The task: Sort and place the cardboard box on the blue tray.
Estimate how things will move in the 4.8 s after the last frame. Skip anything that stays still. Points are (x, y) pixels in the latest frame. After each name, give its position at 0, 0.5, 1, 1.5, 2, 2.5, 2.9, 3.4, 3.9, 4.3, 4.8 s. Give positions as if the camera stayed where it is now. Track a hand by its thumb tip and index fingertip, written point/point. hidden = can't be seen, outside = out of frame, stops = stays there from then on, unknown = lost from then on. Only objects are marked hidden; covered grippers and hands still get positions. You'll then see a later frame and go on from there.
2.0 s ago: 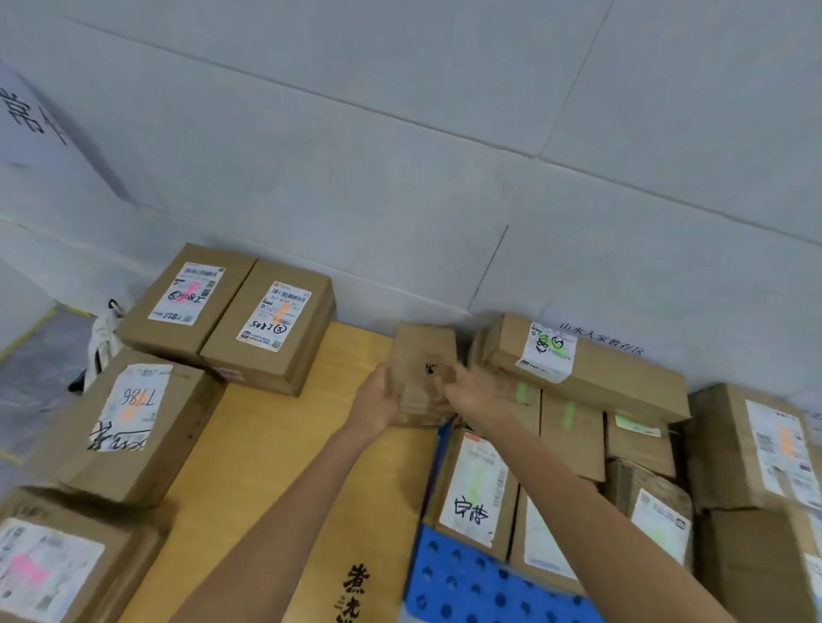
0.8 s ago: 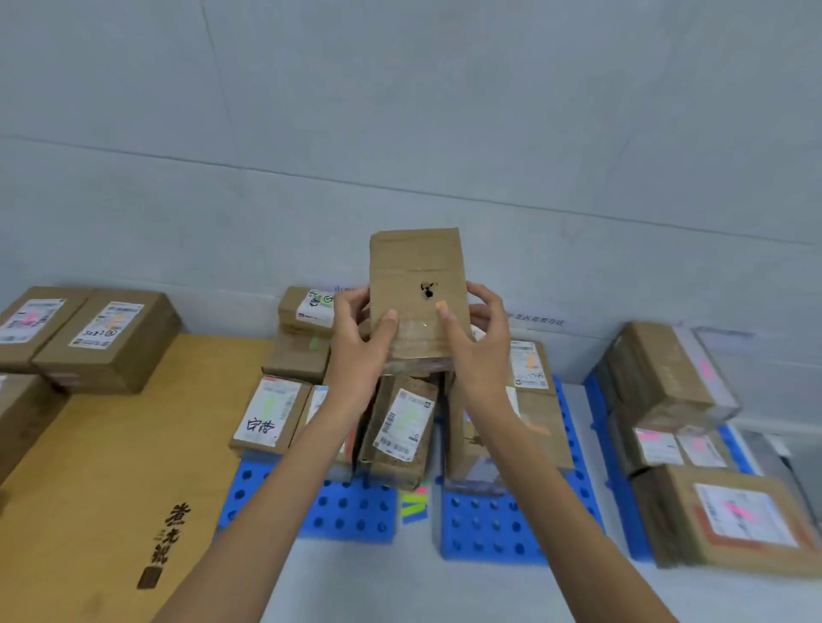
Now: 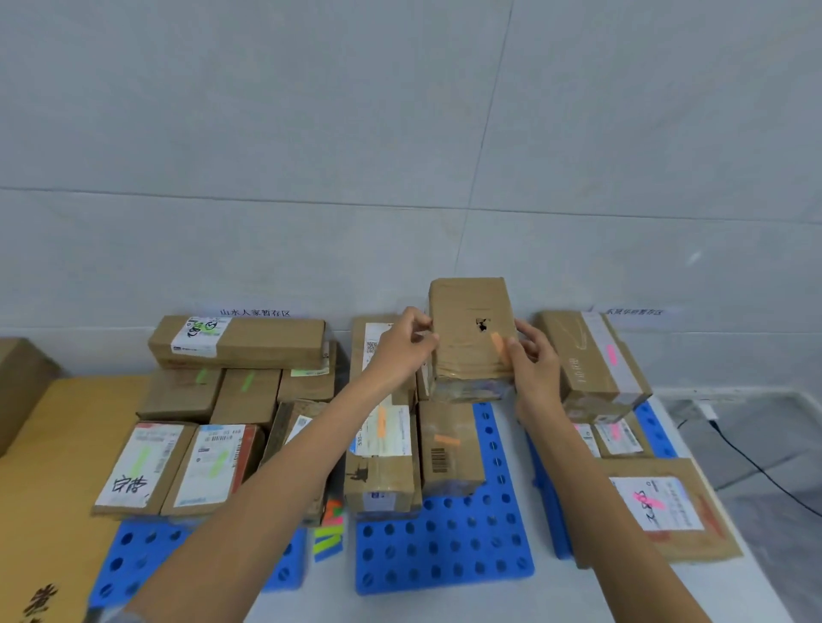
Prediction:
small cardboard box with black mark and orange sticker: (471, 334) (446, 348) (443, 342) stops
cardboard box with orange-marked 2805 label: (19, 379) (19, 379) (19, 379) (19, 379) (19, 379) (34, 415) (21, 389) (188, 293) (490, 382) (485, 433) (468, 437)
left hand: (436, 332)/(433, 324) (401, 355)/(415, 332) (323, 330)/(336, 322) outside outside outside outside (40, 323)/outside (449, 414)/(424, 350) (465, 461)/(453, 444) (412, 447)/(402, 410)
right hand: (511, 339)/(513, 321) (470, 361)/(471, 346) (443, 320)/(432, 304) (32, 401)/outside outside outside outside (149, 327)/(183, 285) (531, 411)/(548, 377) (530, 448)/(537, 423) (501, 466)/(518, 441)

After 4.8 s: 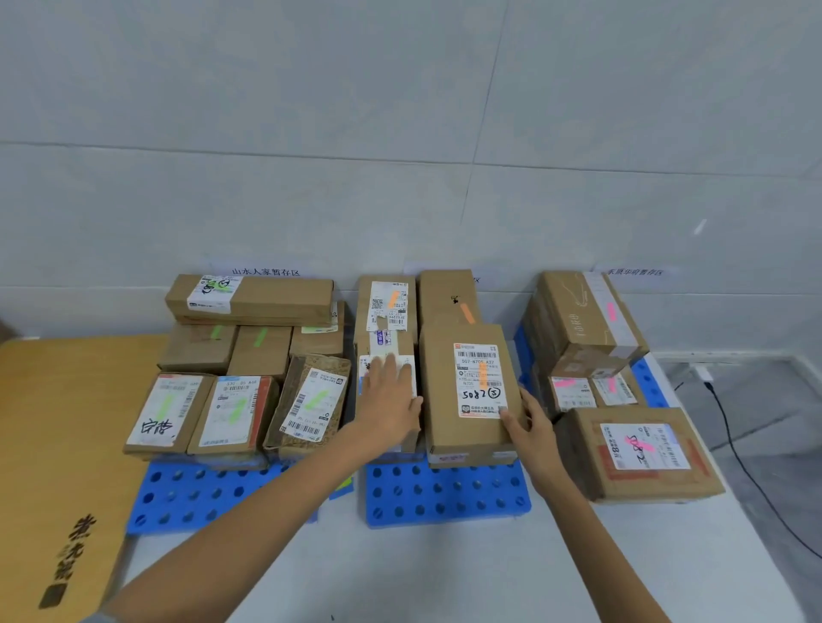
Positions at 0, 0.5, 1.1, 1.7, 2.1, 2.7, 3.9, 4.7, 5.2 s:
cardboard box with pink-marked 2805 label: outside outside outside outside outside (19, 291) (632, 347) (640, 414) (532, 381)
left hand: (417, 392)/(407, 360) (335, 373)/(342, 354) outside outside outside outside (607, 335)/(579, 297) (654, 437)/(633, 398) (608, 388)/(604, 360)
right hand: (501, 409)/(518, 388) (449, 353)/(448, 352) outside outside outside outside (686, 361)/(695, 344) (698, 432)/(698, 409) (691, 389)/(679, 377)

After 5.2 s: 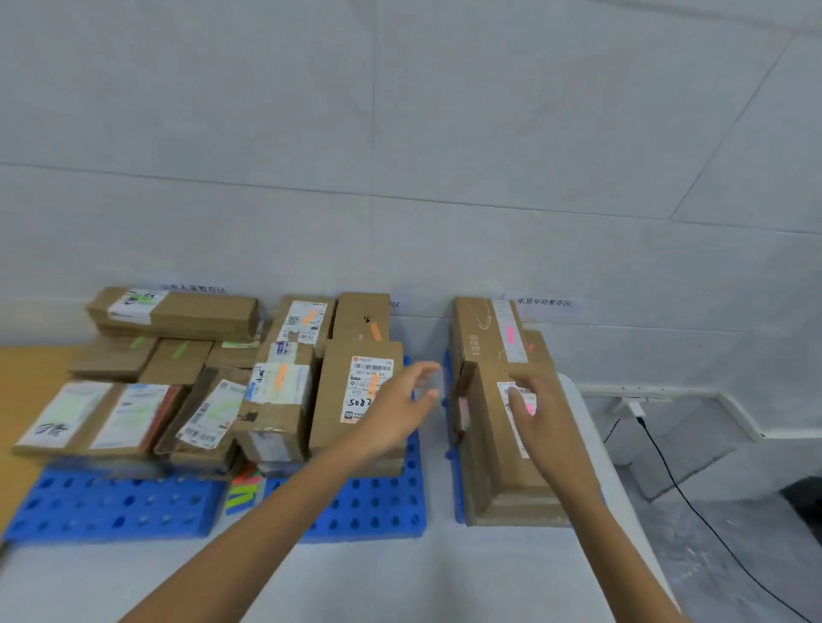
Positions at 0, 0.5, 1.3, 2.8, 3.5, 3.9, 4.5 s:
cardboard box with torn 7786 label: outside outside outside outside (276, 275) (292, 287) (281, 289)
left hand: (437, 385)/(442, 361) outside outside outside (211, 269)/(219, 253) (235, 282)/(241, 269) (198, 279)/(206, 266)
right hand: (515, 387)/(508, 377) (5, 377)/outside outside outside (290, 280)/(303, 271) (310, 294)/(310, 280) (271, 269)/(288, 254)

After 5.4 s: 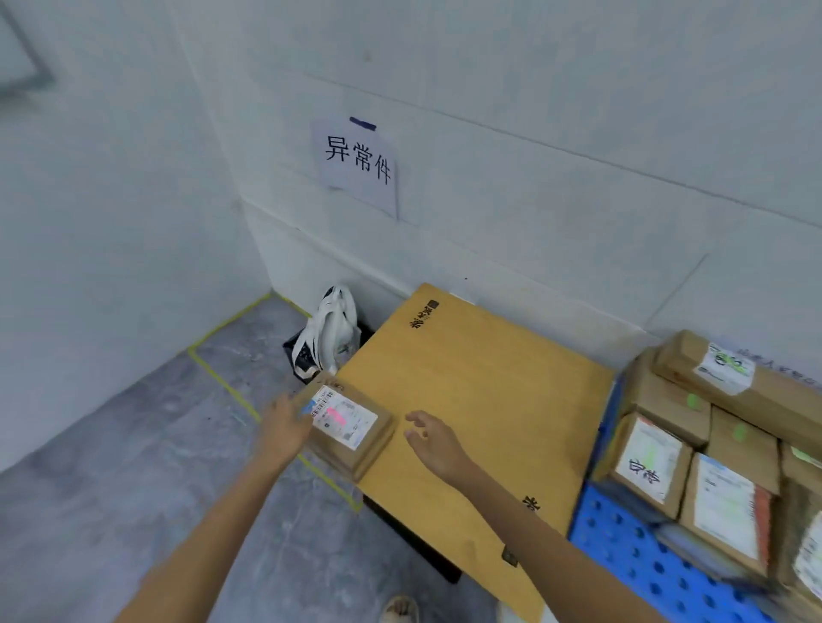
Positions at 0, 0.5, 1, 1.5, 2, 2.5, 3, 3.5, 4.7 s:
small cardboard box with blue-cornered label and pink sticker: (344, 423) (357, 429) (515, 379) outside outside hidden hidden outside outside
left hand: (308, 423)/(297, 411) (347, 437)/(330, 419) (497, 381)/(487, 346) outside outside unknown
right hand: (408, 429)/(408, 418) (371, 442)/(381, 431) (535, 404)/(552, 380) outside unknown

